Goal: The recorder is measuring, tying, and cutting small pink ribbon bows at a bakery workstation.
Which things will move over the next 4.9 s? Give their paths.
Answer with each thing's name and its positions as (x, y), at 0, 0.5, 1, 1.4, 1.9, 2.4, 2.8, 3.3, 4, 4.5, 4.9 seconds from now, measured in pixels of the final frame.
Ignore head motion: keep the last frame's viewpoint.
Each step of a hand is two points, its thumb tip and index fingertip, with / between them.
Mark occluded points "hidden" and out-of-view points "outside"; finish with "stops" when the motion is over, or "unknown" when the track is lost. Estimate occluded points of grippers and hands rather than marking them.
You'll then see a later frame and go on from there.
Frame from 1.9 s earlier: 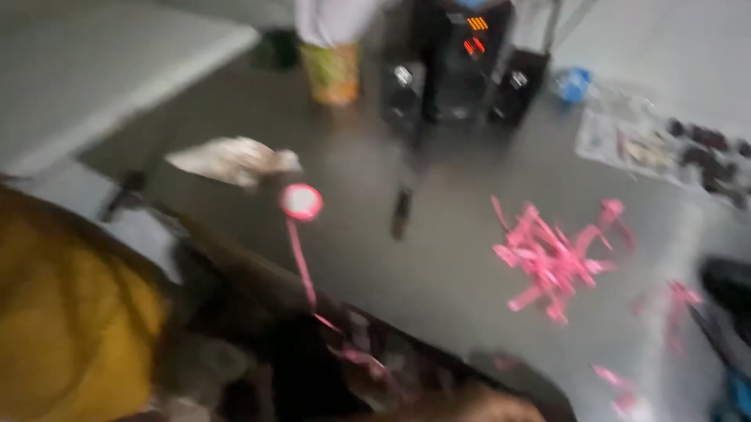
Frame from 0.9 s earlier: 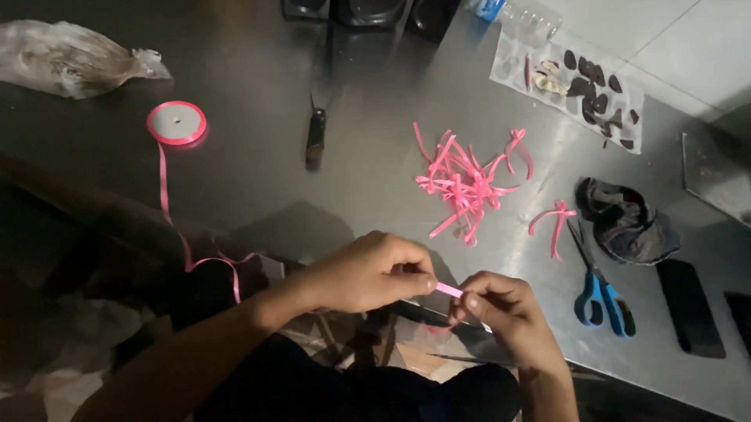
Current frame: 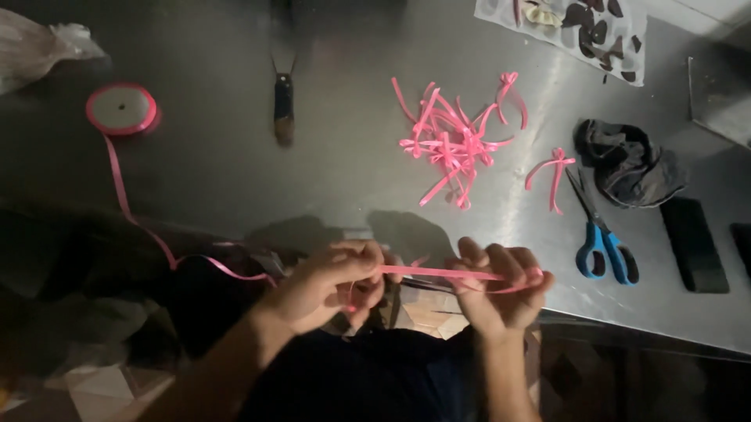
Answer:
pink ribbon piece (bow): (440, 273) (421, 278) (434, 279) (424, 280) (422, 268) (403, 268) (394, 264) (393, 257) (413, 242) (387, 231) (412, 243)
left hand: (376, 264)/(382, 283) (385, 248)/(402, 247) (424, 279)/(413, 252) (420, 277)/(416, 274) (414, 278)/(421, 266) (398, 269)/(408, 255) (388, 240)/(379, 225) (384, 218)/(356, 212) (422, 251)/(421, 250) (388, 234)/(385, 229) (413, 244)/(413, 247)
right hand: (552, 282)/(531, 291) (457, 260)/(448, 254) (446, 270)/(455, 257) (429, 280)/(424, 275) (421, 269)/(419, 266) (409, 284)/(411, 276) (399, 298)/(398, 290) (397, 329)/(404, 323) (448, 290)/(443, 274) (456, 300)/(460, 271) (412, 291)/(419, 298)

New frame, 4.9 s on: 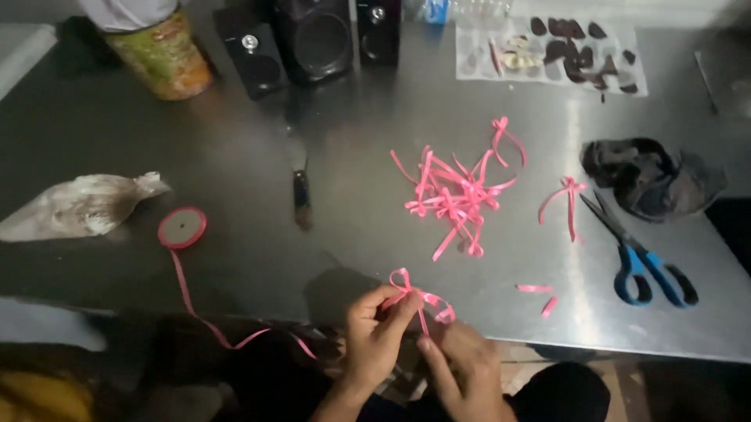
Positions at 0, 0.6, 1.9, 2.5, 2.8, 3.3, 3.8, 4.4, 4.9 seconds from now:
pink ribbon piece (bow): (415, 293) (440, 302) (471, 280) (456, 279) (431, 283) (424, 286) (429, 295) (428, 304) (432, 315)
left hand: (415, 295)/(418, 296) (431, 306)/(435, 305) (388, 350)/(388, 350) (406, 332)/(390, 290) (414, 289)/(414, 284) (415, 293)/(417, 290) (420, 299)/(423, 289) (411, 297)/(420, 281) (425, 303)/(422, 273)
right hand: (425, 340)/(434, 345) (450, 320)/(446, 309) (480, 283)/(469, 282) (459, 282)/(456, 288) (442, 295)/(438, 292) (432, 303)/(431, 307) (445, 297)/(441, 288) (446, 301)/(440, 291) (441, 313)/(432, 292)

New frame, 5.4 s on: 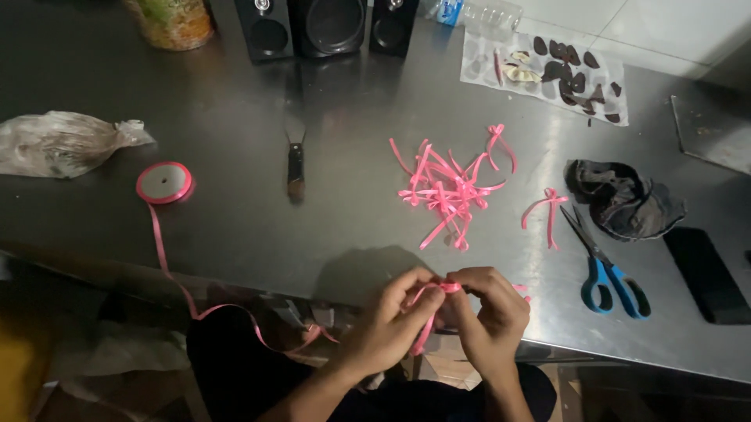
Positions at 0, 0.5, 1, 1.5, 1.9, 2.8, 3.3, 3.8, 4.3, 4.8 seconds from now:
pink ribbon piece (bow): (441, 288) (457, 271) (459, 253) (431, 242) (437, 249) (429, 259) (421, 282) (408, 295) (429, 286) (404, 282)
blue-handled scissors: (603, 267) (603, 267) (603, 267) (603, 267) (614, 268) (422, 336) (425, 336) (433, 330) (427, 326) (426, 321)
left hand: (433, 290)/(445, 293) (418, 297)/(417, 306) (411, 283)/(405, 295) (404, 275)/(400, 280) (416, 287)/(408, 290) (403, 280)/(405, 289) (396, 283)/(393, 303) (401, 289)/(399, 302) (400, 284)/(395, 305) (401, 279)/(396, 297)
right hand: (448, 287)/(451, 280) (491, 258)/(489, 254) (502, 232)/(500, 222) (610, 280)/(621, 252) (627, 299)/(629, 264) (424, 376)/(419, 339) (431, 375)/(407, 330) (441, 367)/(415, 320) (454, 373)/(402, 329) (438, 366)/(405, 318)

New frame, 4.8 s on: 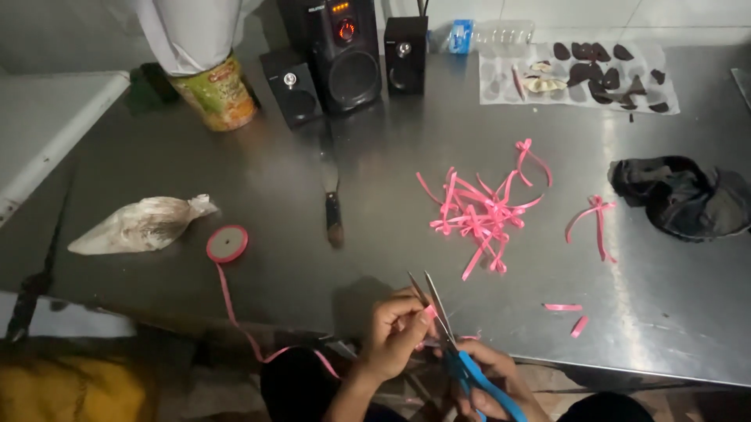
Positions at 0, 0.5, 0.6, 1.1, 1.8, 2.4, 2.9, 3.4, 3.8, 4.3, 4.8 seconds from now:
pink ribbon piece (bow): (432, 316) (441, 335) (450, 314) (461, 197) (426, 217) hidden hidden hidden hidden hidden hidden
blue-handled scissors: (460, 355) (473, 344) (502, 335) (670, 269) (665, 289) stops
pink ribbon spool: (228, 243) (228, 243) (228, 243) (228, 243) (228, 243) (228, 243) (228, 243) (228, 243) (232, 268) (226, 263) (226, 263)
long pink ribbon strand: (279, 352) (279, 352) (279, 352) (279, 352) (279, 352) (219, 358) (287, 383) (489, 409) (535, 389) (498, 390) (484, 393)
left hand: (429, 314)/(428, 332) (440, 325)/(435, 347) (448, 305)/(443, 327) (449, 220)/(455, 233) (441, 328)/(455, 285) (243, 359)/(225, 347) (254, 356)/(272, 347) (501, 418)/(496, 392) (435, 330)/(430, 341) (476, 360)/(480, 342) (449, 358)/(446, 372)
right hand: (477, 402)/(444, 353) (492, 387)/(460, 345) (510, 379)/(484, 326) (681, 309)/(685, 270) (511, 364)/(497, 361) outside/(388, 421) (350, 399)/(345, 413) (526, 408)/(521, 415) (623, 404)/(620, 417) (531, 369)/(531, 382) (538, 383)/(542, 393)

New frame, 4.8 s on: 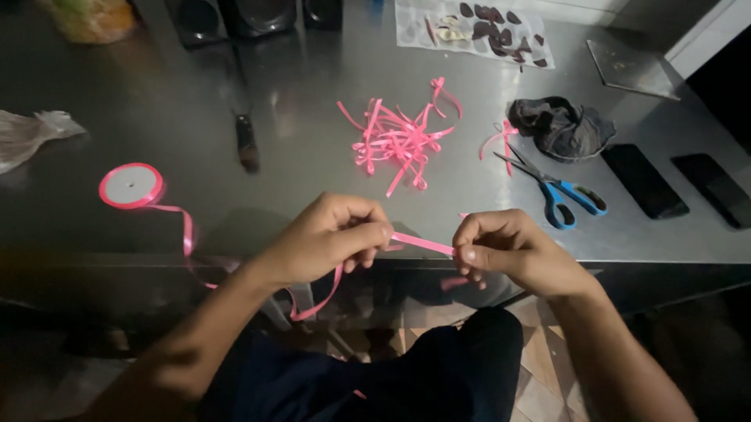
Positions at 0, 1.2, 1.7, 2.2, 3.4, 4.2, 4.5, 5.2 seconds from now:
long pink ribbon strand: (422, 243) (358, 278) (353, 279) (357, 283) (340, 272) (345, 261) (346, 265) (351, 260)
left hand: (387, 234)/(384, 251) (340, 256)/(353, 251) (356, 298)/(355, 258) (357, 283)/(348, 279) (340, 260)/(338, 247) (348, 281)/(353, 254) (357, 273)/(357, 265) (358, 264)/(359, 260)
right hand: (462, 250)/(465, 261) (396, 248)/(384, 246) (376, 267)/(379, 237) (370, 281)/(362, 277) (367, 292)/(351, 278) (382, 336)/(369, 310) (388, 335)/(385, 309) (364, 315)/(381, 326)

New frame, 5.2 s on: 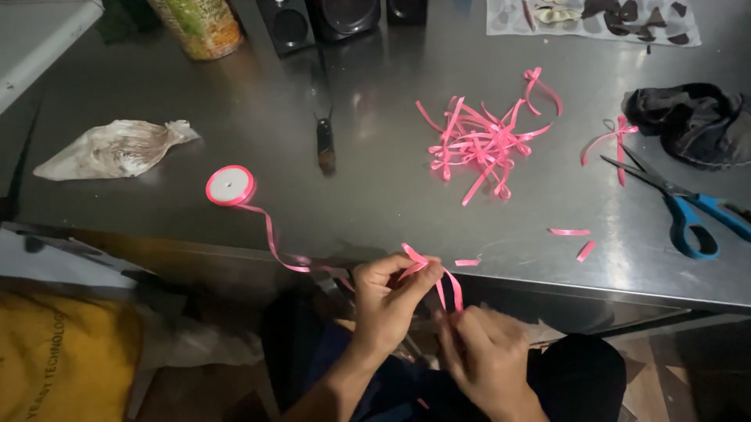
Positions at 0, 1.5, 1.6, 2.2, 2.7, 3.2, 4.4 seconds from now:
long pink ribbon strand: (429, 266) (462, 272) (468, 270) (498, 255) (466, 273) (472, 272) (457, 276)
left hand: (436, 269)/(437, 265) (444, 268)/(450, 269) (448, 274)/(451, 273) (420, 312)/(419, 308) (454, 287)/(449, 277) (452, 294)/(449, 290) (454, 283)/(456, 277)
right hand: (440, 321)/(456, 335) (459, 275)/(457, 261) (461, 277)/(459, 268) (501, 259)/(490, 255) (466, 276)/(462, 274) (478, 270)/(473, 270) (471, 286)/(473, 270)

